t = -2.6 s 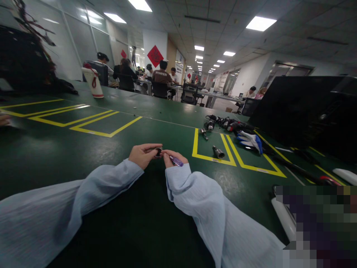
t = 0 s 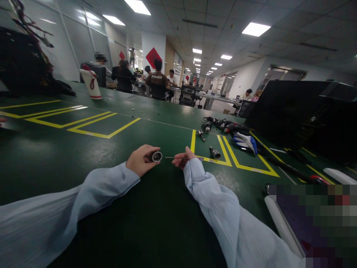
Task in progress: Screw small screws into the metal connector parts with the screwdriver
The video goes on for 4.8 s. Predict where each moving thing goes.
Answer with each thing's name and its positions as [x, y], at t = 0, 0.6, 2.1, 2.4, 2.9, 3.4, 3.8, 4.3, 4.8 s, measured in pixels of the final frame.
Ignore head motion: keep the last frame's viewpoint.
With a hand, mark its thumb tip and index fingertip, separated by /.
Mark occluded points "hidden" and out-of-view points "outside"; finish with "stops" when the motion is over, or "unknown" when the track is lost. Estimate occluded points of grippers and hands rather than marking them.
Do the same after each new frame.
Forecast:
left hand: [159, 162]/[161, 151] [166, 156]/[161, 156] [162, 157]/[161, 159] [164, 155]/[160, 158] [164, 157]/[161, 158] [164, 158]/[161, 159] stops
right hand: [183, 147]/[176, 157] [173, 155]/[168, 157] stops

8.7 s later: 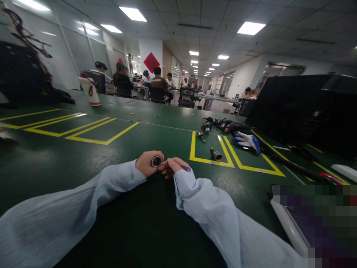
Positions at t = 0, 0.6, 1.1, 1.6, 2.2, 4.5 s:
purple-handled screwdriver: [175, 167] [175, 165] [177, 163] [175, 165] [168, 172] [192, 136]
metal connector: [156, 161] [155, 159] [151, 155] [158, 160] [161, 164] hidden
metal connector: [201, 137] [201, 137] [201, 137] [201, 137] [201, 137] [184, 130]
left hand: [162, 165]/[162, 164] [162, 164]/[161, 163] [165, 157]/[158, 156] [165, 163]/[164, 156] [163, 170]/[172, 158] [169, 160]/[170, 156]
right hand: [167, 158]/[164, 165] [169, 157]/[164, 163] [176, 154]/[170, 160] [162, 166]/[167, 160] [162, 173]/[163, 167] [181, 138]/[182, 142]

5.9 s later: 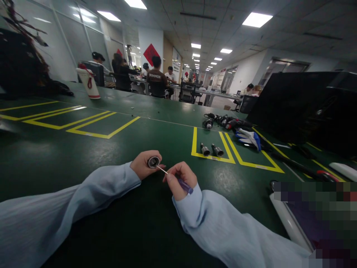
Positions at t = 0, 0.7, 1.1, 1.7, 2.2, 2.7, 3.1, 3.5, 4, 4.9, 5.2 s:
purple-handled screwdriver: [178, 180] [177, 163] [177, 164] [177, 164] [175, 162] [178, 166] [179, 166] [176, 163] [176, 163] [175, 161] [178, 168]
left hand: [164, 166]/[156, 166] [163, 160]/[158, 161] [164, 158]/[157, 160] [164, 158]/[157, 159] [163, 159]/[157, 160] [163, 159]/[158, 161] [164, 163]/[160, 164] stops
right hand: [167, 176]/[169, 178] [168, 158]/[170, 161] [167, 159]/[169, 163] [167, 158]/[169, 162] [167, 158]/[169, 161] [170, 157]/[170, 163] [172, 158]/[171, 166] [173, 154]/[174, 161] [171, 156]/[172, 163] [172, 153]/[173, 160] [170, 157]/[170, 165]

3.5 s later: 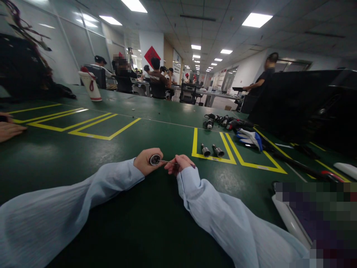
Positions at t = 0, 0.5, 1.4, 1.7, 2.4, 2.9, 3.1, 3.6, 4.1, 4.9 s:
purple-handled screwdriver: [176, 164] [176, 165] [176, 162] [178, 169] [177, 164] [176, 163] [177, 161] [179, 160] [185, 164] [179, 167]
metal connector: [155, 160] [155, 162] [154, 159] [156, 162] [155, 161] [155, 160] [155, 159] [155, 156] [159, 154] [196, 150]
left hand: [165, 162]/[159, 164] [165, 164]/[159, 165] [164, 163]/[159, 163] [165, 164]/[161, 165] [165, 164]/[160, 165] [165, 165]/[160, 164] [166, 165]/[160, 162] [162, 154]/[162, 160] [167, 158]/[164, 156] [198, 156]/[202, 151]
right hand: [173, 155]/[174, 162] [172, 157]/[173, 164] [173, 154]/[173, 161] [171, 158]/[170, 167] [175, 156]/[175, 163] [172, 155]/[173, 162] [176, 154]/[175, 161] [183, 153]/[181, 159] [186, 150]/[187, 164] [183, 144]/[183, 157]

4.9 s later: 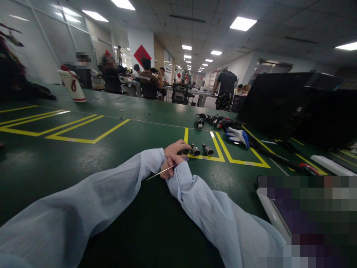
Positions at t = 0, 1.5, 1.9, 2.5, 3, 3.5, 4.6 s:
purple-handled screwdriver: [167, 169] hidden hidden [179, 182] [175, 185] [194, 195] [196, 203]
metal connector: [208, 150] [208, 150] [215, 151] [168, 183] [164, 188] [163, 191] [165, 193]
left hand: [187, 157]/[192, 151] [150, 174]/[155, 171] [151, 174]/[155, 171] [163, 192]/[169, 179] [161, 203]/[166, 187] [158, 203]/[166, 190] [158, 207]/[170, 195]
right hand: [171, 145]/[172, 158] [206, 157]/[207, 149] [209, 155]/[214, 150] [160, 193]/[172, 182] [165, 199]/[168, 188] [181, 192]/[181, 188] [182, 192]/[182, 210]

